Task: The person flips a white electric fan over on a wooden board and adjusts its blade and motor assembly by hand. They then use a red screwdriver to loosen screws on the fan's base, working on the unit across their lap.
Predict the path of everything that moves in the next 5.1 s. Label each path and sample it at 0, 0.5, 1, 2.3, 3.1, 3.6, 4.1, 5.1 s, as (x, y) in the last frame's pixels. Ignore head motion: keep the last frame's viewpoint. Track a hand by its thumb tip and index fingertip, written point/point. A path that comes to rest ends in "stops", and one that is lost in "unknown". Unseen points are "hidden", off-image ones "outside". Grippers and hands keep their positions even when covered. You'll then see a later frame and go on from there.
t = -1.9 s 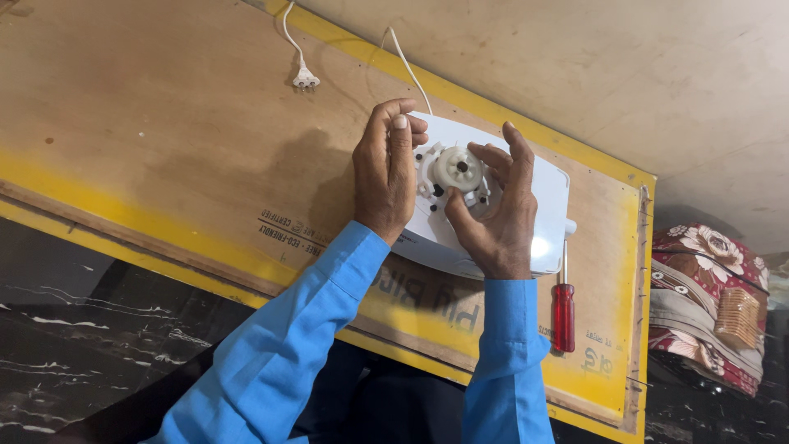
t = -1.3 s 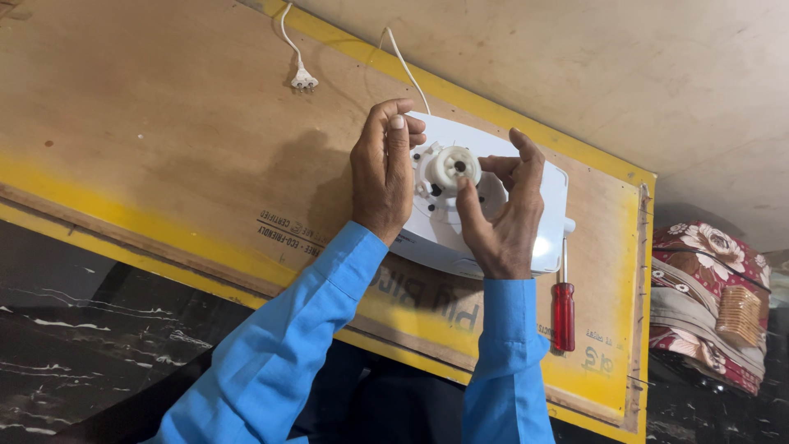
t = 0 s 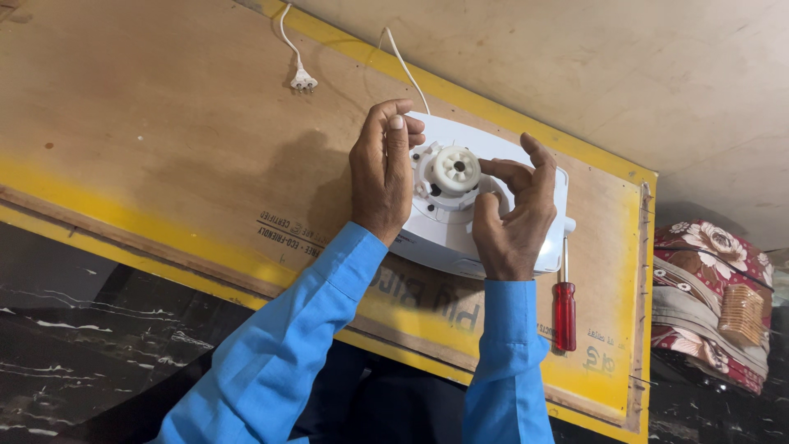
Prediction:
right hand: (495, 202)/(527, 138) (482, 204)/(518, 120) (493, 204)/(530, 133) (483, 201)/(521, 130) (453, 193)/(503, 125) (443, 193)/(497, 126) (448, 194)/(500, 124) (445, 193)/(505, 124)

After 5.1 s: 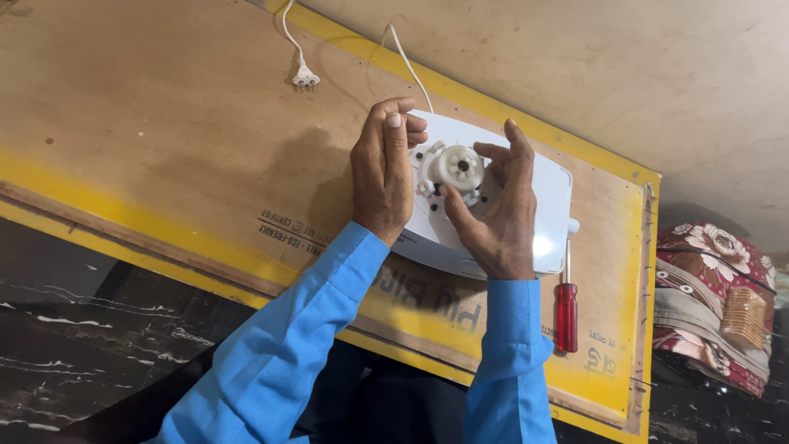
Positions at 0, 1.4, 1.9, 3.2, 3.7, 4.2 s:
right hand: (447, 192)/(509, 124) (471, 202)/(511, 125) (472, 201)/(510, 126) (441, 187)/(500, 127) stops

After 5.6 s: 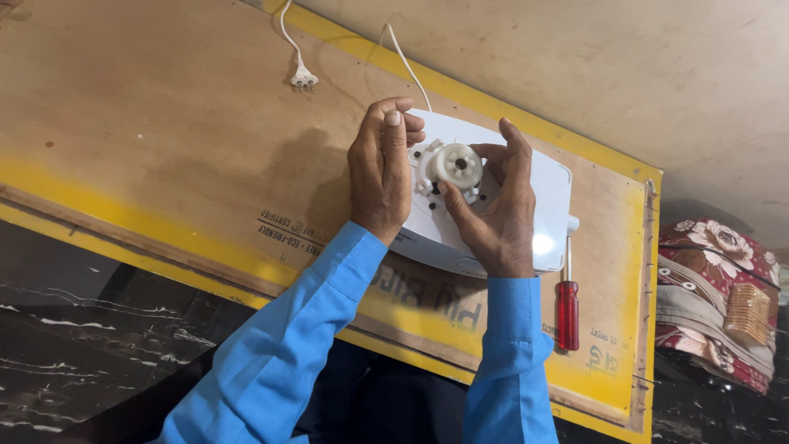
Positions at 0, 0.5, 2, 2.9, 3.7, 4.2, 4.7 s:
right hand: (443, 185)/(504, 120) (448, 185)/(523, 119) (508, 195)/(540, 141) (502, 199)/(537, 135) (498, 202)/(530, 134) (513, 197)/(538, 144) (516, 194)/(533, 144)

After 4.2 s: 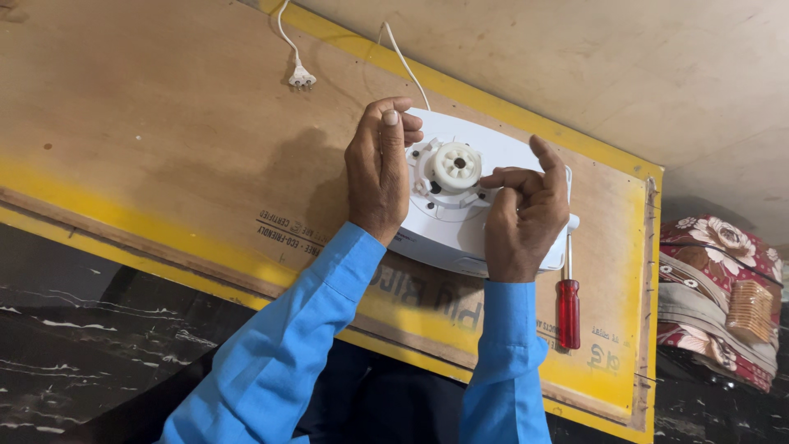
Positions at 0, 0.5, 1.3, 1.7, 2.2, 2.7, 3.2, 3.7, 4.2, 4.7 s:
left hand: (389, 111)/(409, 104) (391, 112)/(410, 105) (391, 111)/(409, 105) (391, 110)/(409, 106) (391, 112)/(410, 106) (404, 121)/(413, 109) (415, 147)/(402, 100) (413, 145)/(408, 115) (408, 141)/(410, 118) (389, 130)/(390, 101)
right hand: (513, 196)/(538, 141) (516, 192)/(533, 142) (513, 192)/(538, 137) (510, 189)/(546, 127) (508, 188)/(542, 133) (519, 218)/(531, 175) (529, 239)/(563, 218) (534, 230)/(563, 207) (527, 234)/(565, 216) (533, 246)/(571, 231)

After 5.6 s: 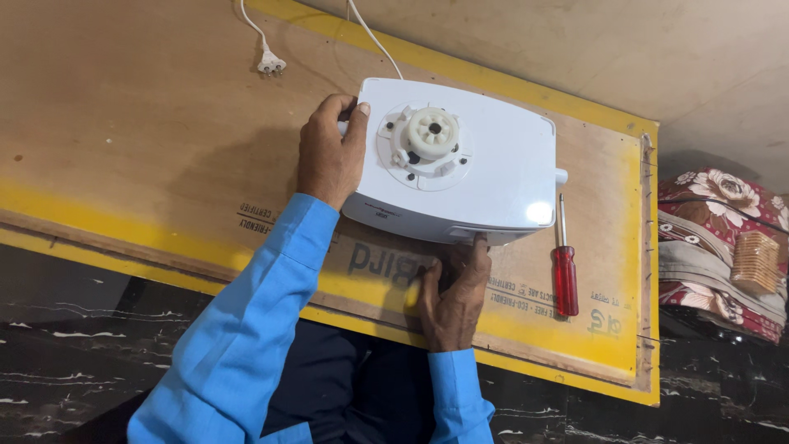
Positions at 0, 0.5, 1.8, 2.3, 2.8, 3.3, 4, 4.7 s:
white appliance motor base: (451, 162) (450, 160) (461, 140) stops
left hand: (365, 106)/(358, 108) (365, 105)/(358, 107) (375, 80)/(372, 82) stops
right hand: (439, 265)/(484, 234) (446, 274)/(483, 233) (432, 215)/(428, 223) (446, 226)/(479, 209) (435, 226)/(483, 200) (437, 229)/(483, 200) (439, 230)/(483, 200) (446, 233)/(483, 207)

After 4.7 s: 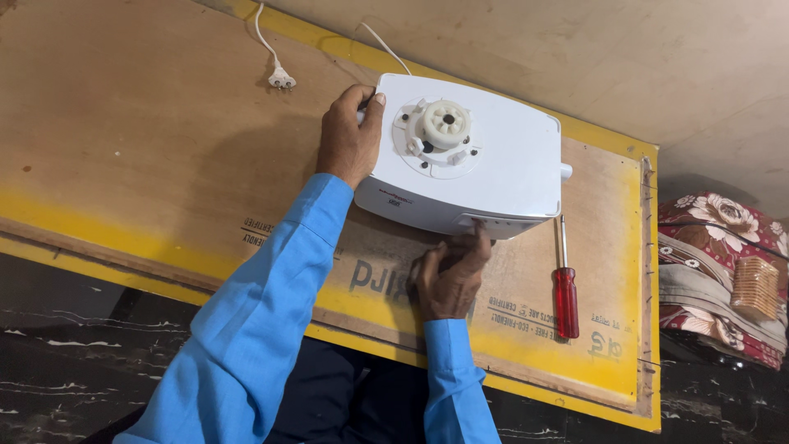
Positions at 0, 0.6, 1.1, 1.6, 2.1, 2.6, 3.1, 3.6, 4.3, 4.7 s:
right hand: (447, 249)/(484, 225) (471, 247)/(536, 228) (476, 248)/(525, 224) (473, 244)/(521, 230) (458, 247)/(494, 227) (455, 247)/(488, 224) (457, 246)/(486, 223) (458, 246)/(483, 225) (441, 244)/(470, 227) (440, 245)/(472, 219)

